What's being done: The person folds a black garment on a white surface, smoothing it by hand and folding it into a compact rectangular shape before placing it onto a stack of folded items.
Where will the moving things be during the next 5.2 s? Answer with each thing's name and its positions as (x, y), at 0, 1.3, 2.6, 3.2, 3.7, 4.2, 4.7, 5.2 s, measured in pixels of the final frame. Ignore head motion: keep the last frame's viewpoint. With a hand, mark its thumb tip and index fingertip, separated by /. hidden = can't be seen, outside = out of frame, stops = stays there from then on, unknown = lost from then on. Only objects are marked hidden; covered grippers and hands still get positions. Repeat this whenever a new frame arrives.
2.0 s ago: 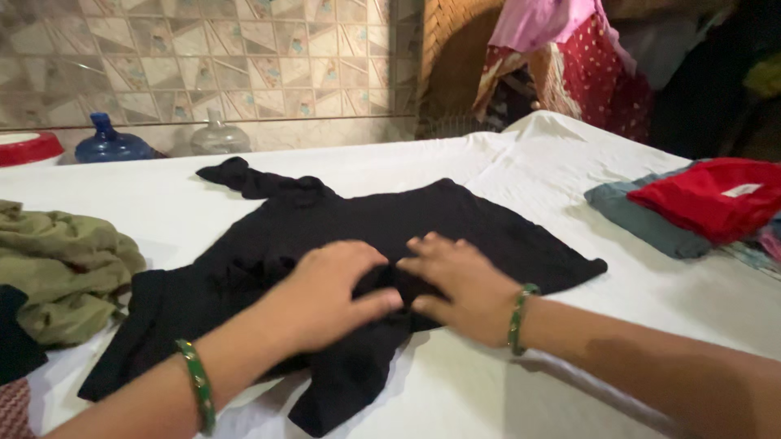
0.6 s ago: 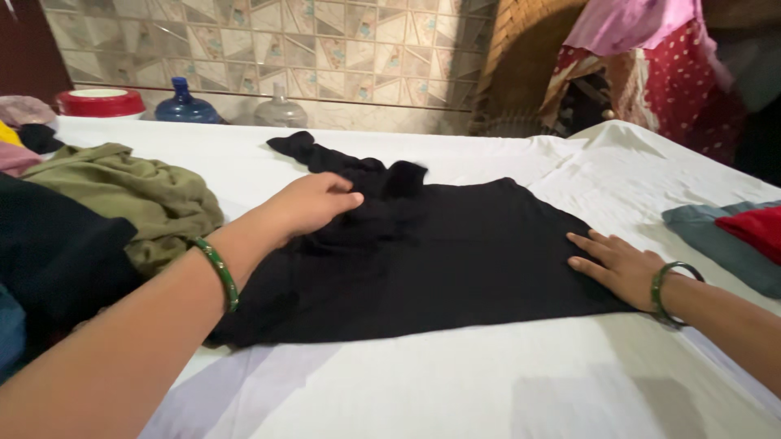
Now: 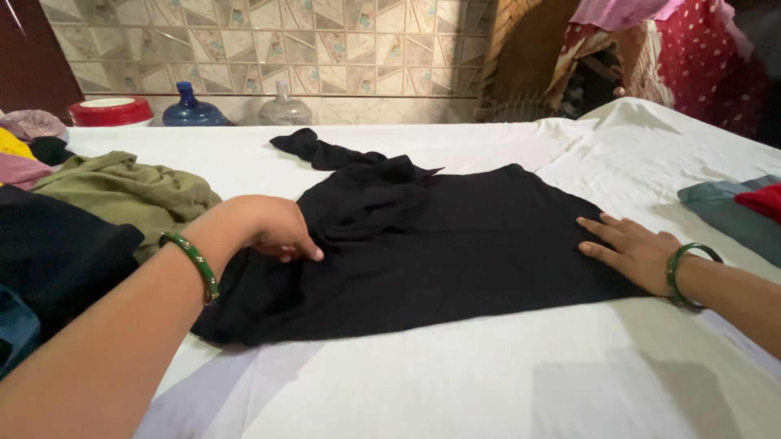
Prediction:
black long-sleeved garment: (409, 250) (411, 244) (409, 245) (414, 251) (380, 249) (390, 253) (397, 248) (408, 252)
left hand: (321, 256)/(294, 259) (442, 325)/(439, 264) (443, 328)/(441, 270) (290, 360)/(311, 292) (292, 361)/(304, 297) (292, 365)/(303, 299) (298, 360)/(310, 296) (301, 362)/(316, 299)
right hand: (592, 250)/(582, 220) (598, 255)/(587, 224) (581, 263)/(574, 230) (594, 263)/(569, 245) (512, 211)/(513, 186) (413, 167)/(406, 163) (553, 164)/(537, 143) (577, 277)/(535, 236)

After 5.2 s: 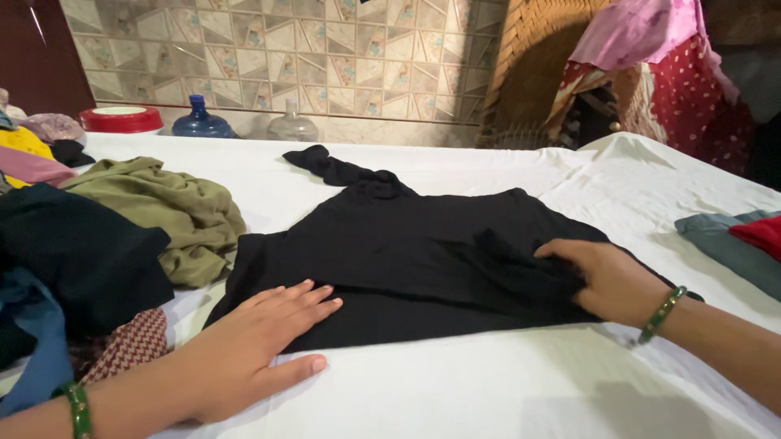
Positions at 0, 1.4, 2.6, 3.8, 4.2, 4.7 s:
black long-sleeved garment: (421, 262) (446, 259) (430, 258) (433, 257) (429, 261) (443, 255)
left hand: (320, 363)/(332, 304) (429, 304)/(433, 289) (419, 297)/(421, 289) (439, 322)/(439, 264) (439, 325)/(435, 266) (449, 301)/(461, 252)
right hand: (580, 293)/(540, 253) (578, 279)/(585, 263) (651, 268)/(653, 250) (699, 225)/(684, 207) (685, 262)/(667, 249) (599, 253)/(586, 229)

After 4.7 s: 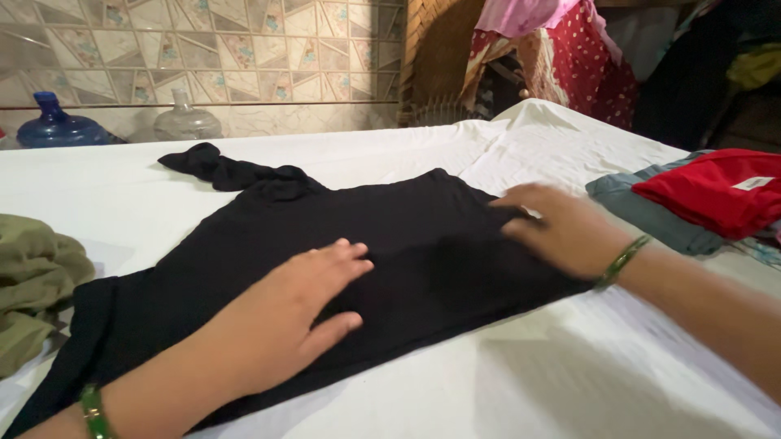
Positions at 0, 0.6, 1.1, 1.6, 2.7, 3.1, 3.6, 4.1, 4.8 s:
left hand: (355, 328)/(364, 263) (360, 362)/(341, 278) (358, 360)/(338, 283) (353, 356)/(338, 279) (356, 356)/(339, 282) (356, 355)/(341, 280) (357, 354)/(340, 276) (360, 349)/(340, 274) (365, 354)/(346, 276)
right hand: (516, 231)/(501, 207) (457, 304)/(439, 256) (544, 222)/(537, 207) (577, 227)/(609, 234) (505, 229)/(511, 239) (509, 239)/(494, 208) (499, 267)/(487, 225) (497, 265)/(482, 222) (441, 185)/(415, 167)

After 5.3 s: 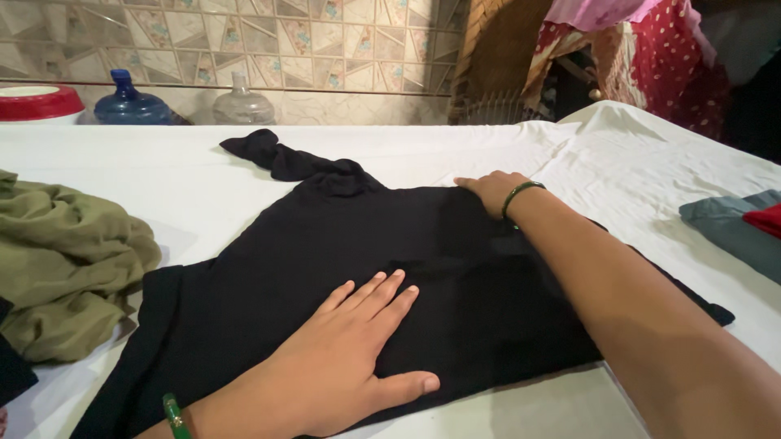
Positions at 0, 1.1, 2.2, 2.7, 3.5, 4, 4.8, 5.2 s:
black long-sleeved garment: (390, 278) (380, 280) (430, 256) (430, 312) (412, 336) (419, 322) (391, 307) (397, 311)
left hand: (429, 383)/(406, 292) (424, 373)/(405, 284) (320, 193)/(322, 176) (300, 364)/(332, 318) outside/(349, 390) (413, 347)/(415, 312) (472, 368)/(439, 276) (470, 367)/(438, 279)
right hand: (492, 205)/(458, 177) (561, 273)/(557, 258) (585, 171)/(580, 164) (683, 262)/(668, 248) (719, 339)/(701, 321) (687, 276)/(667, 273) (588, 249)/(574, 230) (597, 233)/(591, 227)

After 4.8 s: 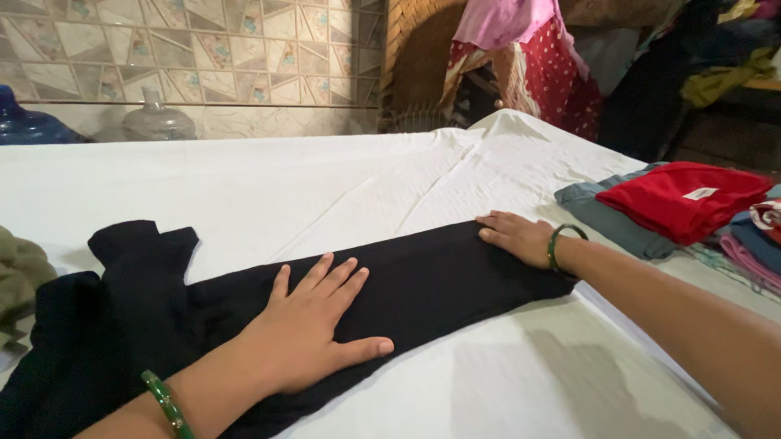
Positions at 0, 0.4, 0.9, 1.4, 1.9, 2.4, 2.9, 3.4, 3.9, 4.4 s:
black long-sleeved garment: (317, 311) (324, 314) (320, 310) (326, 312) (316, 315) (320, 316) (333, 317) (338, 313) (329, 316) (321, 320)
left hand: (387, 350)/(356, 273) (386, 350)/(356, 277) (386, 352)/(358, 273) (387, 350)/(365, 267) (392, 352)/(362, 273) (391, 352)/(362, 274) (394, 355)/(366, 274) (390, 358)/(358, 274) (390, 351)/(359, 272) (387, 351)/(382, 270)
right hand: (489, 236)/(478, 221) (496, 222)/(492, 217) (502, 221)/(496, 216) (375, 272)/(372, 240) (462, 232)/(469, 216) (466, 232)/(473, 216) (443, 232)/(451, 200) (447, 252)/(436, 232) (334, 220)/(337, 203) (174, 252)/(155, 247)

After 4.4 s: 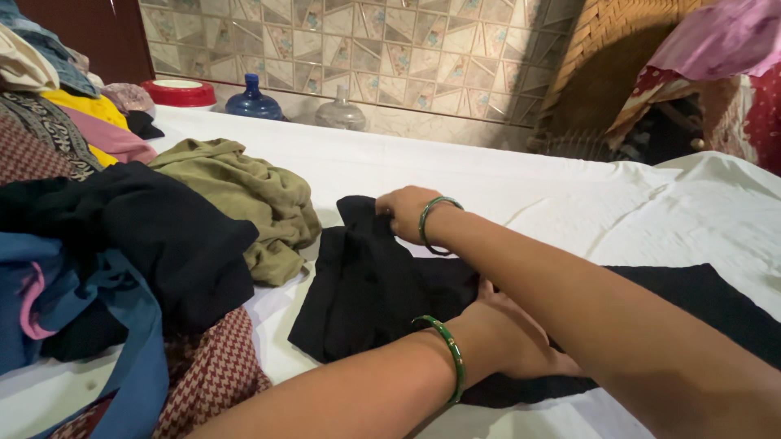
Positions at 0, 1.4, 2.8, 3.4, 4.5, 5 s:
black long-sleeved garment: (519, 323) (554, 329) (573, 334) (544, 331) (555, 340) (542, 336)
left hand: (597, 379)/(594, 295) (416, 340)/(438, 309) (491, 336)/(493, 324) (487, 386)/(498, 380) (493, 382)/(497, 377) (492, 381)/(496, 377)
right hand: (399, 225)/(382, 217) outside/(579, 391) outside outside/(664, 418) outside outside

